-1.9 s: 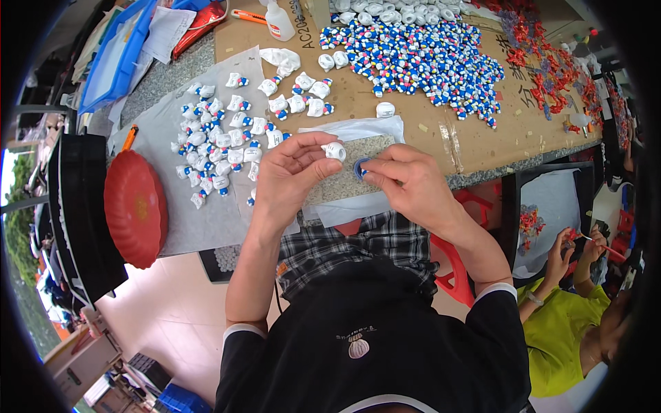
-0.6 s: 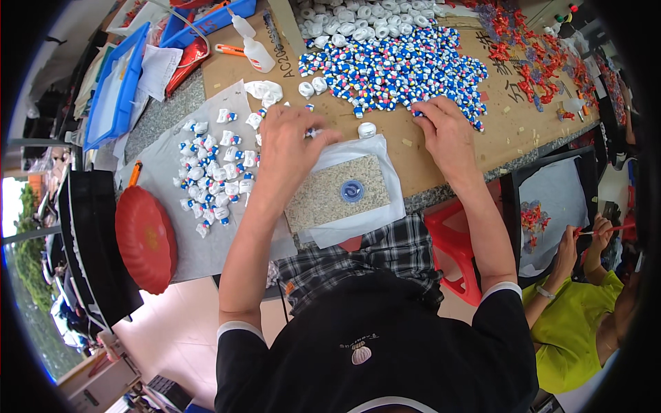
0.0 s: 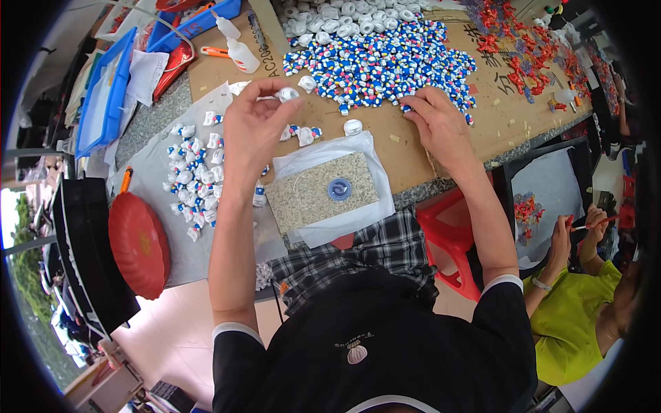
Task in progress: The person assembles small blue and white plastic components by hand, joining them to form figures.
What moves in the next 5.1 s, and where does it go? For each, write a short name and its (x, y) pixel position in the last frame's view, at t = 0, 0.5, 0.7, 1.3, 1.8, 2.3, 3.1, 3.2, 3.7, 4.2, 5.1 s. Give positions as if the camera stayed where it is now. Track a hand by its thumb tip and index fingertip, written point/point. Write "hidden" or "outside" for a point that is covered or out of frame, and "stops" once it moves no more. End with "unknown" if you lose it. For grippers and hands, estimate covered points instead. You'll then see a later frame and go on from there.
white figure head 2: (288, 95) (351, 195) (349, 196) (301, 190) (315, 192) (329, 190) (295, 161) (291, 158) (273, 143) stops
blue figure body 2: (406, 107) (362, 178) (358, 176) (337, 189) (345, 182) (343, 189) (308, 164) (303, 161) (282, 147) stops
white figure head 3: (307, 84) (307, 84) (307, 84) (307, 84) (307, 84) (307, 84) (307, 84) (306, 82) (331, 171) (325, 193) (326, 191)
blue figure body 3: hidden hidden hidden hidden hidden hidden hidden hidden (380, 164) (357, 181) (341, 187)
left hand: (295, 103)/(285, 88) (345, 182)/(352, 173) (345, 183)/(349, 176) (301, 195)/(299, 167) (322, 202)/(314, 178) (337, 198)/(329, 179) (294, 98)/(294, 84) (303, 84)/(301, 70) (337, 174)/(340, 157) (336, 196)/(340, 179) (331, 202)/(324, 177)
right hand: (411, 114)/(406, 103) (376, 177)/(359, 165) (369, 181)/(354, 165) (353, 193)/(342, 182) (355, 187)/(345, 175) (347, 195)/(338, 180) (366, 99)/(353, 91) (367, 100)/(356, 92) (387, 167)/(381, 153) (366, 187)/(356, 173) (348, 188)/(342, 178)

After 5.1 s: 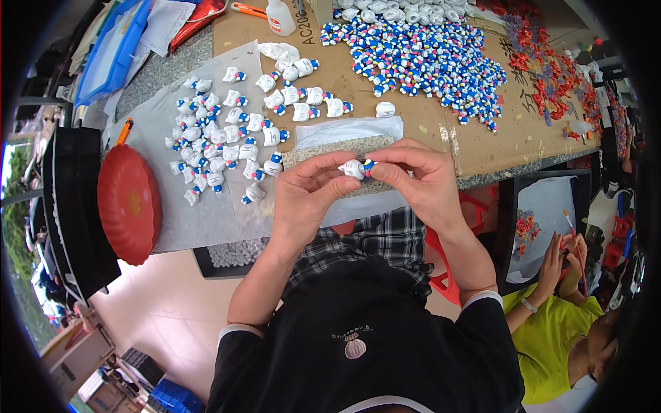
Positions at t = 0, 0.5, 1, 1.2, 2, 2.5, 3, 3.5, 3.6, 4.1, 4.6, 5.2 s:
white figure head 3: (352, 168) (340, 162) (303, 132) (291, 122) stops
blue figure body 3: (368, 167) (355, 163) (318, 135) (303, 124) stops
white figure head 4: (385, 109) (385, 109) (385, 109) (390, 109) (334, 152) (327, 163) (349, 167) (340, 141) (305, 116) (311, 105) (316, 94) (316, 94)
blue figure body 4: hidden hidden hidden (413, 99) (412, 112) (360, 171) (363, 165) (354, 143) (321, 115) (325, 105) (329, 95) (329, 95)
left hand: (354, 182)/(350, 154) (344, 172)/(340, 147) (345, 115)/(344, 99) (388, 115)/(390, 100) (334, 159)/(336, 130) (327, 174)/(325, 147) (353, 179)/(348, 152) (346, 150)/(340, 130) (318, 127)/(308, 111) (332, 88)/(328, 68) (253, 17)/(249, 12) outside
right hand: (376, 170)/(371, 159) (360, 171)/(356, 157) (417, 103)/(416, 91) (417, 110)/(418, 95) (416, 122)/(415, 107) (372, 181)/(368, 174) (372, 169)/(366, 160) (363, 151)/(356, 136) (368, 136)/(363, 119) (395, 122)/(393, 116) (417, 123)/(415, 117) (415, 125)/(415, 120)

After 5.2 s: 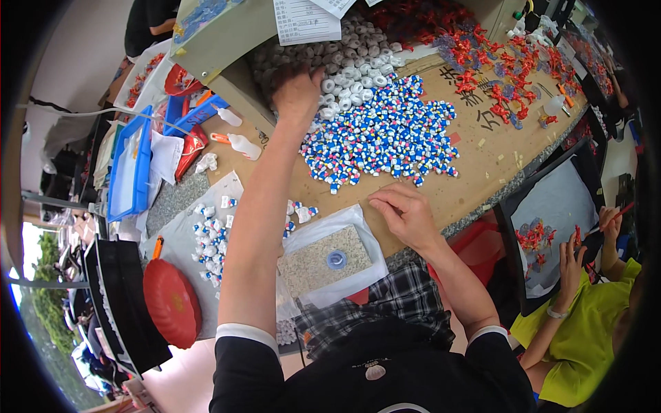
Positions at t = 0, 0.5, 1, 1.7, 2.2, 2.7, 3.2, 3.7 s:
handful of white figure heads 1: hidden hidden (304, 213) (317, 288) (332, 310) (324, 288) (312, 292) (321, 282)
blue figure body 5: hidden hidden (383, 162) (363, 224) (344, 269) (345, 250) (338, 258) (337, 266)
left hand: (321, 71)/(307, 66) (331, 66)/(313, 65) (286, 182)/(311, 177) (300, 261)/(323, 247) (328, 274)/(345, 268) (325, 274)/(331, 260) (308, 280)/(315, 260) (332, 280)/(329, 261)
right hand: (377, 203)/(376, 197) (377, 201)/(375, 196) (387, 167)/(383, 154) (367, 229)/(360, 217) (350, 269)/(342, 259) (352, 259)/(342, 248) (346, 260)/(341, 255) (343, 265)/(337, 259)

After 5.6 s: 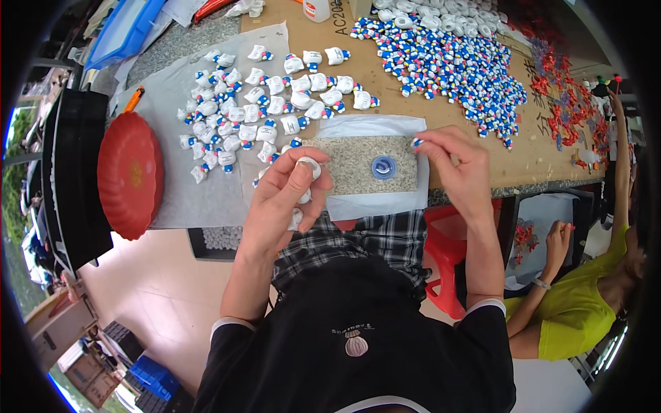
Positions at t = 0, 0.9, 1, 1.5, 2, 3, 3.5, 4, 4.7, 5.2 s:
handful of white figure heads 1: (304, 189) (348, 185) (346, 186) (327, 175) (240, 141) (341, 205) (358, 206) (350, 205) (350, 192) (357, 197)
blue figure body 6: (417, 144) (383, 173) (379, 180) (367, 168) hidden hidden hidden hidden hidden hidden
blue figure body 7: hidden hidden hidden hidden (435, 93) (418, 148) (401, 181) (380, 172) (381, 191) (371, 197)
left hand: (299, 161)/(325, 150) (366, 185)/(366, 167) (367, 187)/(363, 173) (357, 172)/(352, 156) (262, 114)/(257, 112) (348, 190)/(364, 183) (364, 196)/(378, 187) (347, 203)/(357, 187) (351, 196)/(353, 176) (365, 207)/(358, 185)
right hand: (430, 144)/(426, 137) (392, 175)/(384, 162) (383, 186)/(381, 174) (371, 178)/(368, 160) (431, 99)/(441, 93) (424, 157)/(419, 139) (403, 192)/(400, 173) (396, 181)/(394, 173) (388, 195)/(383, 182) (373, 202)/(370, 190)

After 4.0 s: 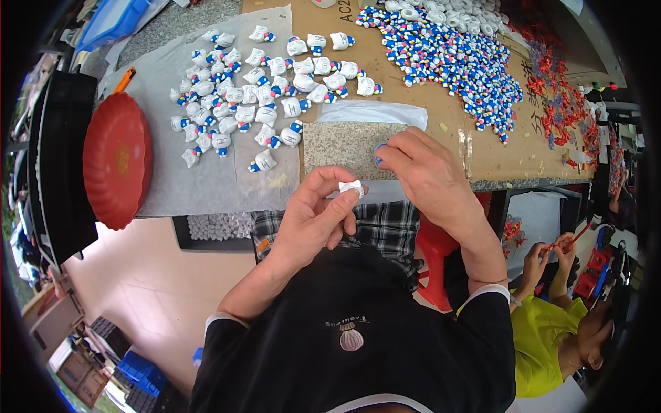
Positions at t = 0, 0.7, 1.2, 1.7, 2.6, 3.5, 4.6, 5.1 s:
handful of white figure heads 1: (350, 190) (350, 177) (358, 182) (271, 117) (356, 225) (344, 188) (240, 87) hidden
blue figure body 7: (380, 158) (383, 176) (372, 182) (291, 112) hidden hidden hidden hidden
blue figure body 8: hidden hidden hidden hidden (444, 120) (382, 154) hidden hidden
left hand: (348, 188)/(357, 173) (352, 182)/(354, 161) (366, 193)/(359, 170) (290, 126)/(275, 103) (351, 207)/(364, 186) (342, 195)/(346, 171) (257, 98)/(241, 80) (431, 10)/outside
right hand: (396, 167)/(394, 160) (390, 181)/(385, 168) (374, 187)/(372, 175) (381, 135)/(377, 116) (445, 124)/(445, 113) (390, 164)/(389, 155) (429, 96)/(435, 79) (430, 90)/(441, 71)

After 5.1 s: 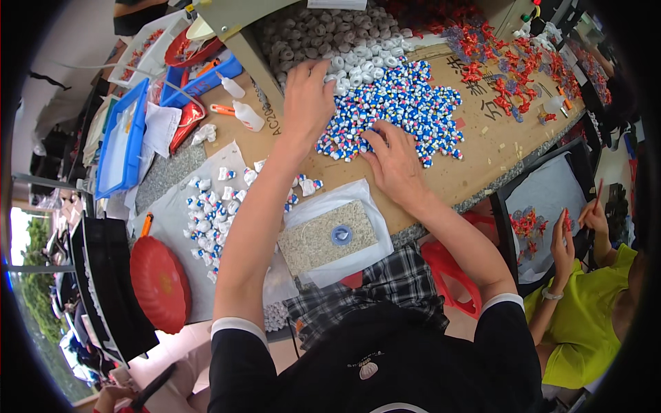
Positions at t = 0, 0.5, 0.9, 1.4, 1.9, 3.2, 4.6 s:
handful of white figure heads 2: hidden hidden hidden (307, 242) (351, 295) (326, 281) (333, 274)
blue figure body 9: hidden hidden hidden (374, 145) (389, 228) (344, 233) (349, 267)
left hand: (336, 83)/(329, 64) (345, 54)/(332, 50) (340, 41)/(330, 46) (290, 209)/(318, 206) (346, 277)/(360, 274) (320, 280)/(330, 267) (354, 277)/(344, 261)
right hand: (370, 154)/(368, 134) (369, 152)/(368, 138) (367, 154)/(365, 141) (372, 152)/(373, 140) (389, 239)/(382, 224) (357, 239)/(348, 233) (356, 272)/(346, 262)

